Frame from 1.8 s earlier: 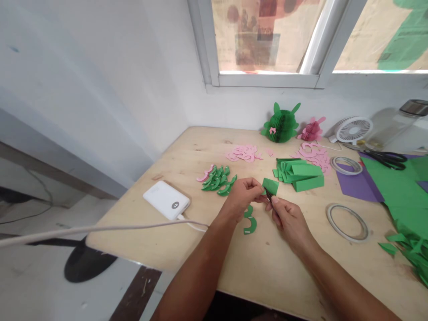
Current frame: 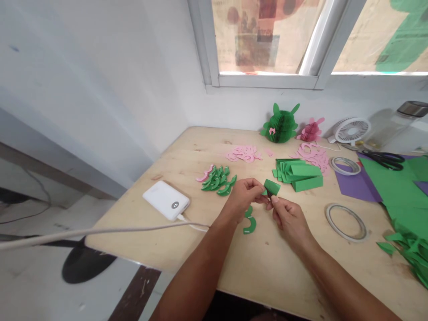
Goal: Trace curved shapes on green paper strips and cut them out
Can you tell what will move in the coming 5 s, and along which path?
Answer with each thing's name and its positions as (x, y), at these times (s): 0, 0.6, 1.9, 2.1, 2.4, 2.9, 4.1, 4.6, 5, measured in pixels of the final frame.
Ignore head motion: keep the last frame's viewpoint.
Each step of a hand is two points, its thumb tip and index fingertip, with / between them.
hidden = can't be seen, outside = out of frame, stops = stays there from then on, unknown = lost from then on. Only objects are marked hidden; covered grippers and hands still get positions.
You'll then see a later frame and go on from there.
small thread snips: (271, 199) (271, 199) (323, 183) (328, 183) (328, 184) (315, 184) hidden (308, 185) (309, 183)
green paper strip with curved cutouts: (272, 187) (272, 189) (280, 187) (280, 187) (280, 187) (280, 187) (290, 191) (286, 194) (282, 194)
left hand: (267, 190)/(263, 193) (266, 191)/(262, 195) (251, 186)/(253, 186) (248, 183)/(250, 182) (256, 184)/(258, 182) (269, 181)/(266, 174) (285, 207)/(282, 217) (278, 188)/(274, 188) (290, 199)/(279, 201)
right hand: (270, 195)/(268, 211) (269, 195)/(268, 212) (310, 179)/(307, 183) (314, 179)/(309, 183) (314, 180)/(310, 183) (303, 183)/(299, 185) unknown

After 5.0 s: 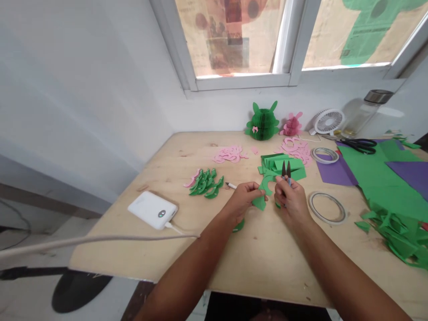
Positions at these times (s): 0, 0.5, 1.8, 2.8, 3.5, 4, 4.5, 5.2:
small thread snips: (287, 175) (287, 176) (291, 177) (281, 180) (265, 189) (260, 194) stops
green paper strip with curved cutouts: (264, 189) (262, 187) (261, 175) (252, 178) (236, 178) stops
left hand: (271, 192)/(262, 196) (264, 191)/(258, 194) (260, 184)/(258, 187) (263, 184)/(261, 185) (252, 178)/(246, 184) stops
right hand: (275, 176)/(281, 188) (272, 177)/(280, 186) (275, 177)/(284, 186) (268, 181)/(272, 186) (266, 182)/(259, 194) (258, 187)/(257, 202) (259, 186)/(254, 199) (258, 187)/(255, 199)

